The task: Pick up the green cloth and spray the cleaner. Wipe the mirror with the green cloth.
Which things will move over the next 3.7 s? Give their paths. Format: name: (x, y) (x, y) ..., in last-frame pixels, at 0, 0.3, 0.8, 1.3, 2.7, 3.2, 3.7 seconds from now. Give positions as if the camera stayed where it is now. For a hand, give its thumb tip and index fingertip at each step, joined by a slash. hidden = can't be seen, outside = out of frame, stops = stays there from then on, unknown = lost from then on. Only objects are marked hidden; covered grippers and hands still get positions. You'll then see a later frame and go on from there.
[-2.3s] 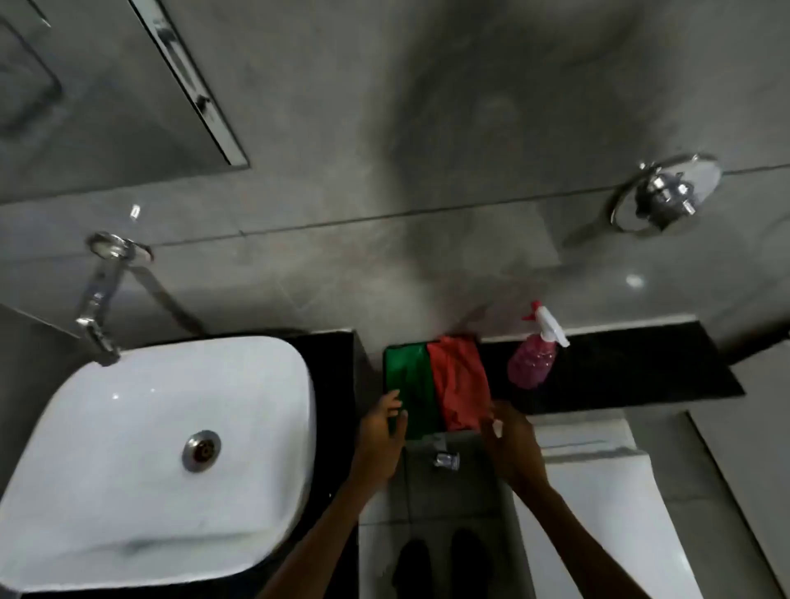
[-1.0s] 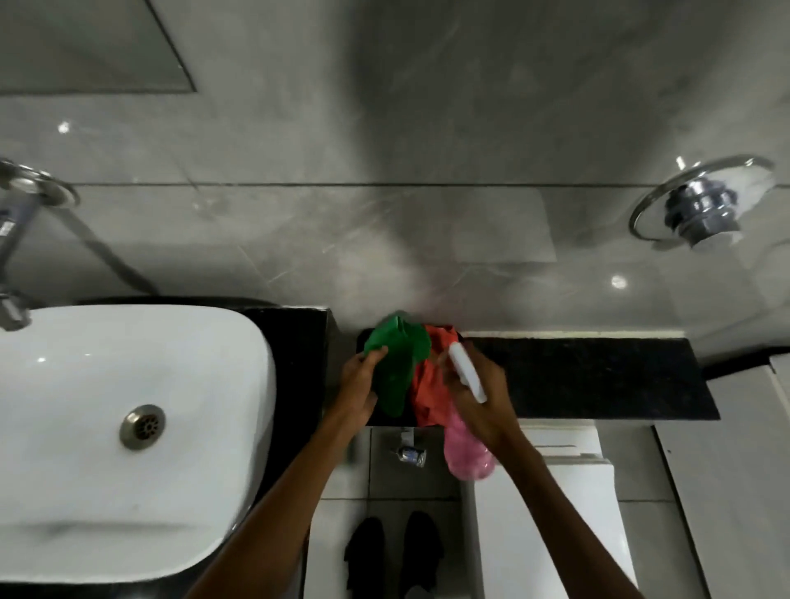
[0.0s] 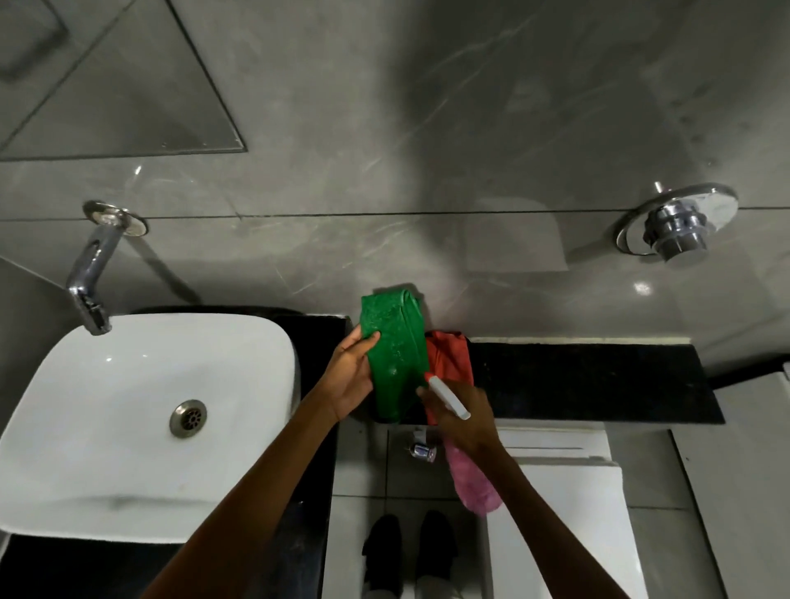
green cloth: (395, 352) (415, 348) (409, 356) (109, 186) hidden hidden hidden
pink spray bottle: (464, 455) (529, 371) (518, 353) stops
left hand: (380, 339)/(388, 321) (399, 336)/(408, 320) (387, 338)/(398, 320) outside/(5, 79) outside outside outside
right hand: (420, 390)/(431, 405) (515, 354)/(517, 347) (530, 361)/(565, 339) (54, 130)/(70, 134) unknown

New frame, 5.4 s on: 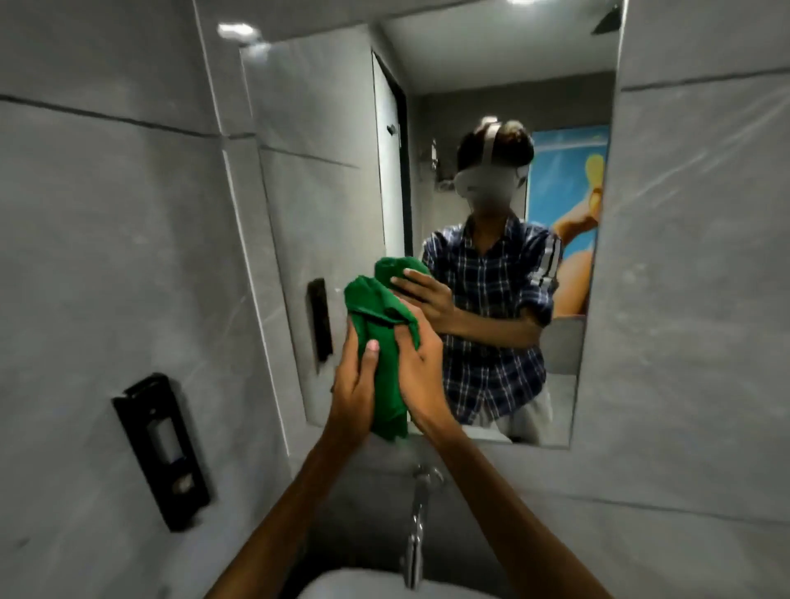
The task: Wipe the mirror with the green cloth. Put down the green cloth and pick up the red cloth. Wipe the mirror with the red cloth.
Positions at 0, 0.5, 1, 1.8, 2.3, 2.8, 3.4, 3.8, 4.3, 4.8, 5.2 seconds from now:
green cloth: (384, 352) outside outside outside stops
red cloth: hidden outside outside outside outside (623, 473) (522, 260) (521, 223) (334, 233) (566, 174) (316, 196)
left hand: (373, 341)/(364, 310) outside outside outside outside (592, 443)/(593, 438) (499, 240)/(523, 230) (384, 260)/(371, 212) (347, 285)/(298, 236) (322, 276)/(295, 236) (323, 271)/(298, 237)
right hand: (399, 322)/(388, 301) outside outside outside outside (660, 449)/(647, 406) (515, 262)/(553, 201) (505, 221)/(554, 172) (308, 259)/(307, 210) (559, 150)/(617, 126) (292, 219)/(288, 161)

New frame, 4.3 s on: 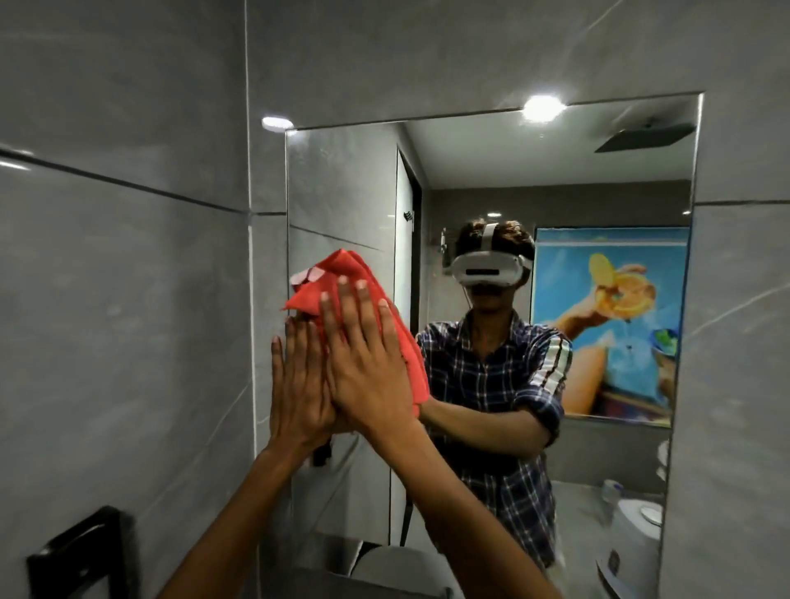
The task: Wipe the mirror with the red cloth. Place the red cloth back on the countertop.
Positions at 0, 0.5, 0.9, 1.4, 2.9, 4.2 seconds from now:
red cloth: (359, 324) (641, 284) (345, 281) (664, 162) (343, 289) outside
left hand: (367, 385)/(315, 321) (337, 370)/(312, 320) (340, 365)/(314, 322) (338, 371)/(313, 317) (337, 365)/(311, 321) outside
right hand: (323, 350)/(332, 295) (632, 257)/(700, 237) (312, 304)/(318, 241) (628, 142)/(715, 96) (311, 308)/(314, 252) outside

